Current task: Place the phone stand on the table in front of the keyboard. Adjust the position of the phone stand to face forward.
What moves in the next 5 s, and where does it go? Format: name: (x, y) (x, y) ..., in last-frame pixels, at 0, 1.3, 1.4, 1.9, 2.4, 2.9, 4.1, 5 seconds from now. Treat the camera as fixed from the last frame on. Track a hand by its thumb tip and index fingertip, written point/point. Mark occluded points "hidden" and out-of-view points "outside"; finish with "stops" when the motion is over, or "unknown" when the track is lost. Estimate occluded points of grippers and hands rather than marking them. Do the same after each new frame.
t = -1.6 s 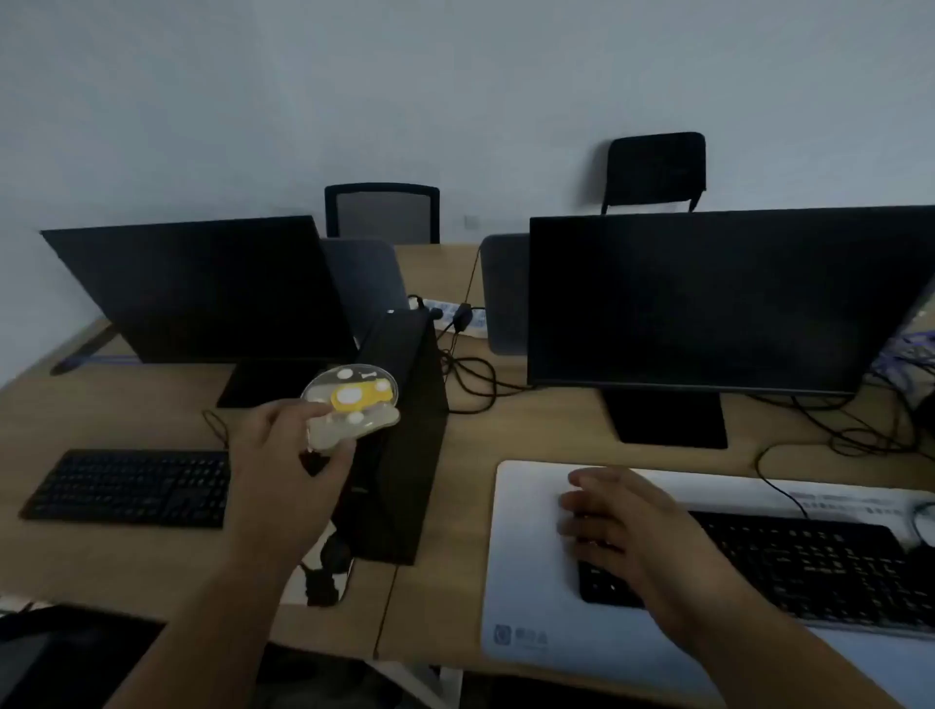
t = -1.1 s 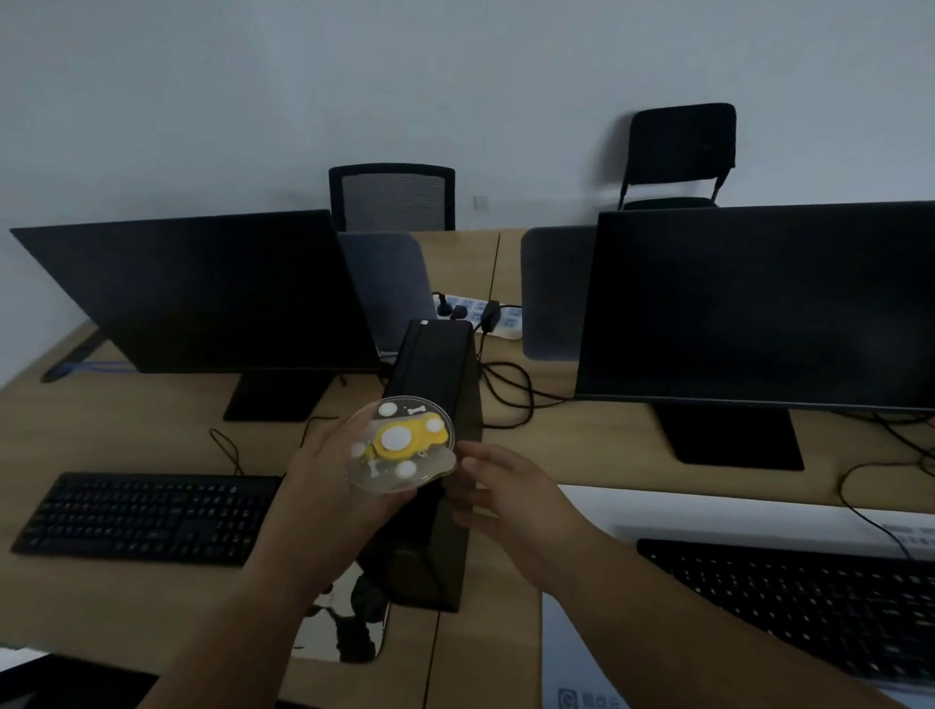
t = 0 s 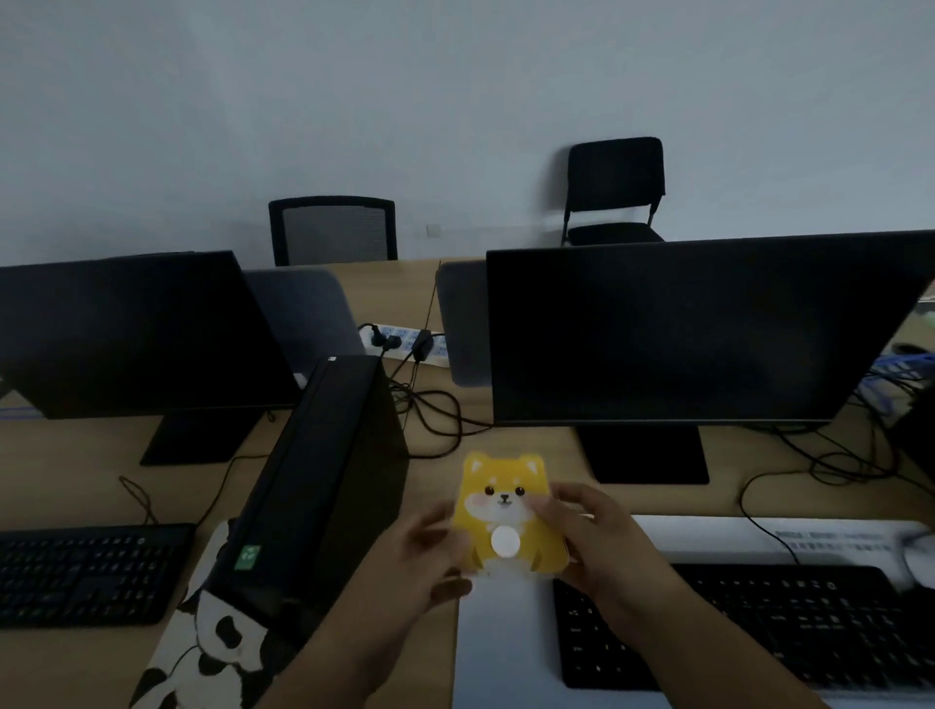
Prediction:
yellow cartoon dog phone stand: (507, 516) (556, 512) (557, 512) (558, 515) (557, 515) (559, 514) (558, 504) (559, 490)
left hand: (469, 524)/(466, 506) (534, 517)/(531, 505) (535, 519)/(531, 508) (532, 500)/(528, 498) (529, 505)/(537, 496) (530, 508)/(546, 500) (531, 515)/(541, 501) (531, 496)/(538, 478)
right hand: (530, 497)/(533, 490) (591, 523)/(576, 510) (592, 524)/(578, 508) (633, 563)/(595, 528) (608, 549)/(593, 538) (601, 552)/(588, 543) (585, 552)/(575, 536) (582, 552)/(575, 538)

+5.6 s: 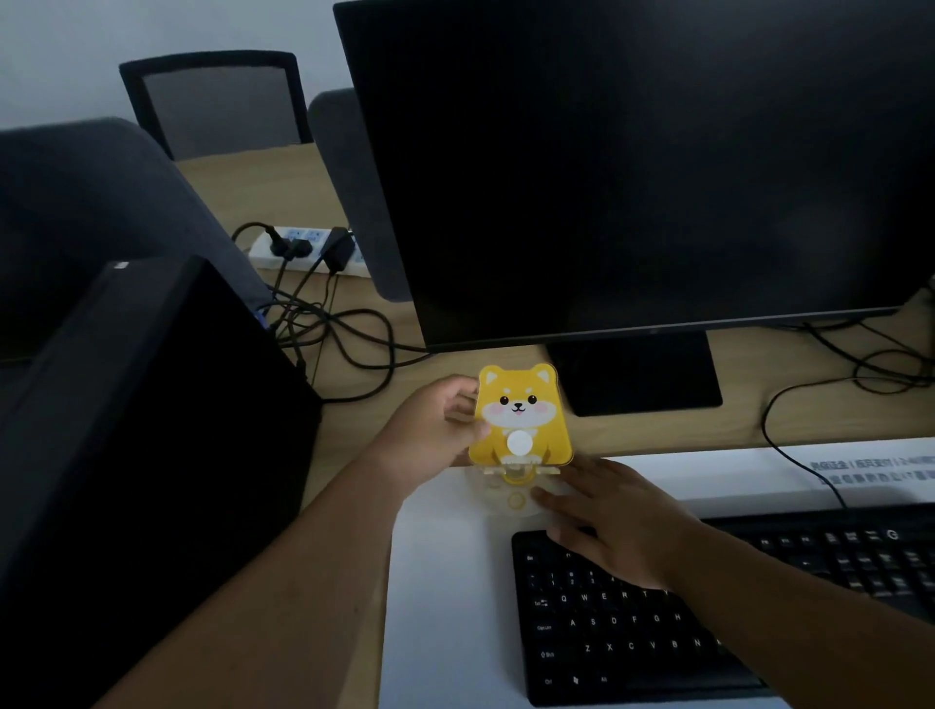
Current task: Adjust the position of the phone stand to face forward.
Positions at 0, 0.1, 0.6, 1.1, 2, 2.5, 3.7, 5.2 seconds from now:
yellow cartoon dog phone stand: (519, 431) (518, 431) (517, 423) (518, 426) (518, 432) (519, 428) (507, 388) (503, 393)
left hand: (489, 426)/(493, 394) (487, 426)/(488, 396) (484, 420)/(486, 390) (484, 424)/(490, 389) (480, 495)/(496, 464) (464, 480)/(492, 473) (500, 468)/(493, 407) (481, 473)/(486, 424)
right hand: (552, 520)/(546, 499) (552, 520)/(545, 496) (550, 517)/(546, 500) (552, 518)/(543, 498) (553, 511)/(538, 499) (542, 501)/(527, 487) (529, 451)/(511, 438) (541, 474)/(530, 442)

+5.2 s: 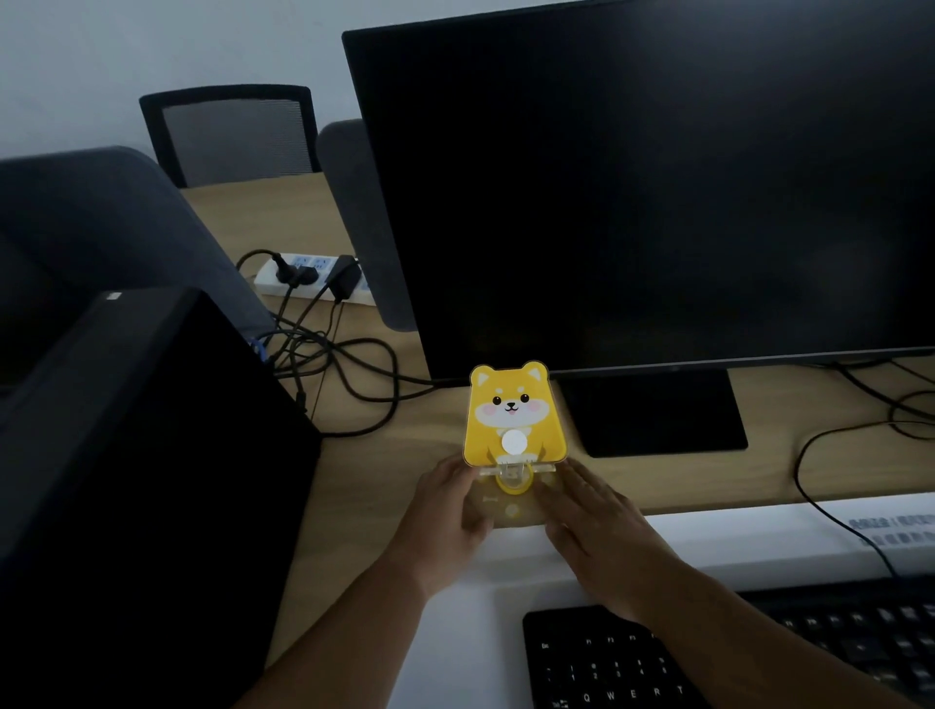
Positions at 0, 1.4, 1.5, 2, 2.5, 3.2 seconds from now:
left hand: (488, 518)/(494, 464) (473, 509)/(474, 472) (474, 511)/(472, 475) (488, 519)/(484, 492) (490, 519)/(480, 490) (475, 537)/(464, 484)
right hand: (554, 522)/(541, 485) (557, 529)/(548, 496) (559, 530)/(549, 497) (556, 535)/(547, 494) (554, 539)/(549, 500) (575, 537)/(562, 477)

